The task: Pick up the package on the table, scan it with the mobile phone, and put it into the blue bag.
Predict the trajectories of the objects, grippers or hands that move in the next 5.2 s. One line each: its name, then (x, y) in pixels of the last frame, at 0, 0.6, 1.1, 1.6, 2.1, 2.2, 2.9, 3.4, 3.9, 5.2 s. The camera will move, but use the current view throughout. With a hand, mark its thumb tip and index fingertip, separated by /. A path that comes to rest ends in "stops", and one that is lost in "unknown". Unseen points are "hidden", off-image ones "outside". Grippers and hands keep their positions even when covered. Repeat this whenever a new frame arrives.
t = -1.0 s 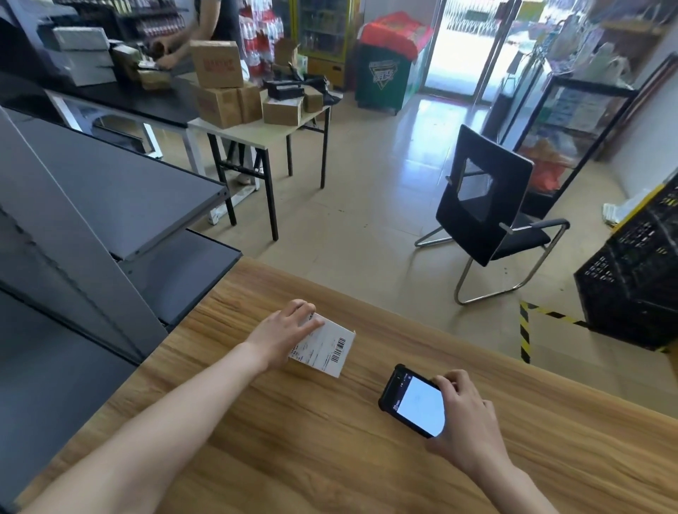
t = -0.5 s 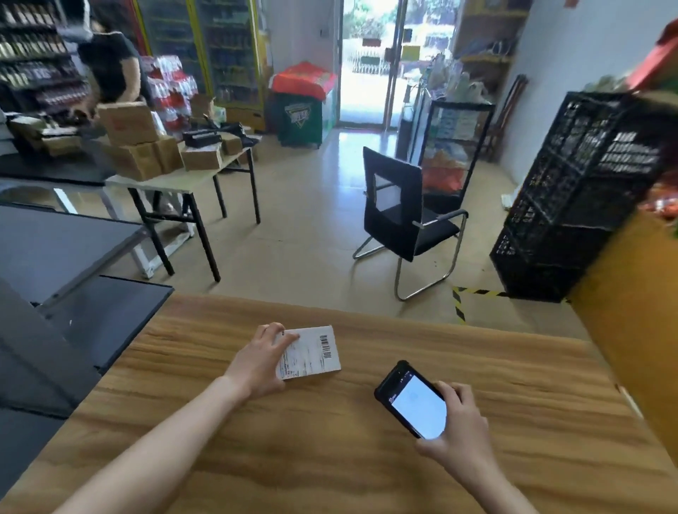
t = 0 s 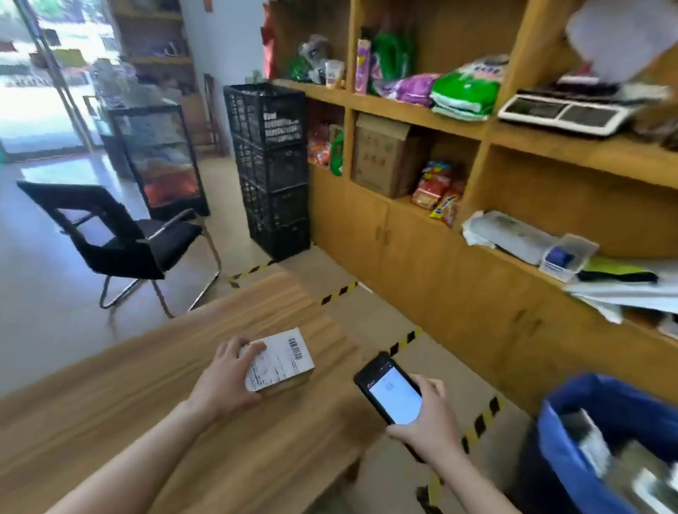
small cardboard package with white label: (278, 359) (652, 396) outside outside outside outside outside hidden hidden hidden
black mobile phone: (391, 394) outside outside outside outside outside (607, 377) (443, 292) (349, 268) (258, 292)
left hand: (262, 393)/(263, 341) (583, 428)/(582, 382) (667, 437)/(636, 400) (675, 472)/(645, 437) (670, 498)/(657, 450) (672, 493)/(656, 447) (514, 341)/(508, 331) (354, 303)/(348, 298) (297, 318)/(288, 317) (267, 314)/(240, 322)
right hand: (386, 429)/(405, 378) outside outside outside outside outside (602, 394)/(614, 375) (444, 291)/(447, 286) (357, 276)/(344, 261) (272, 295)/(252, 283)

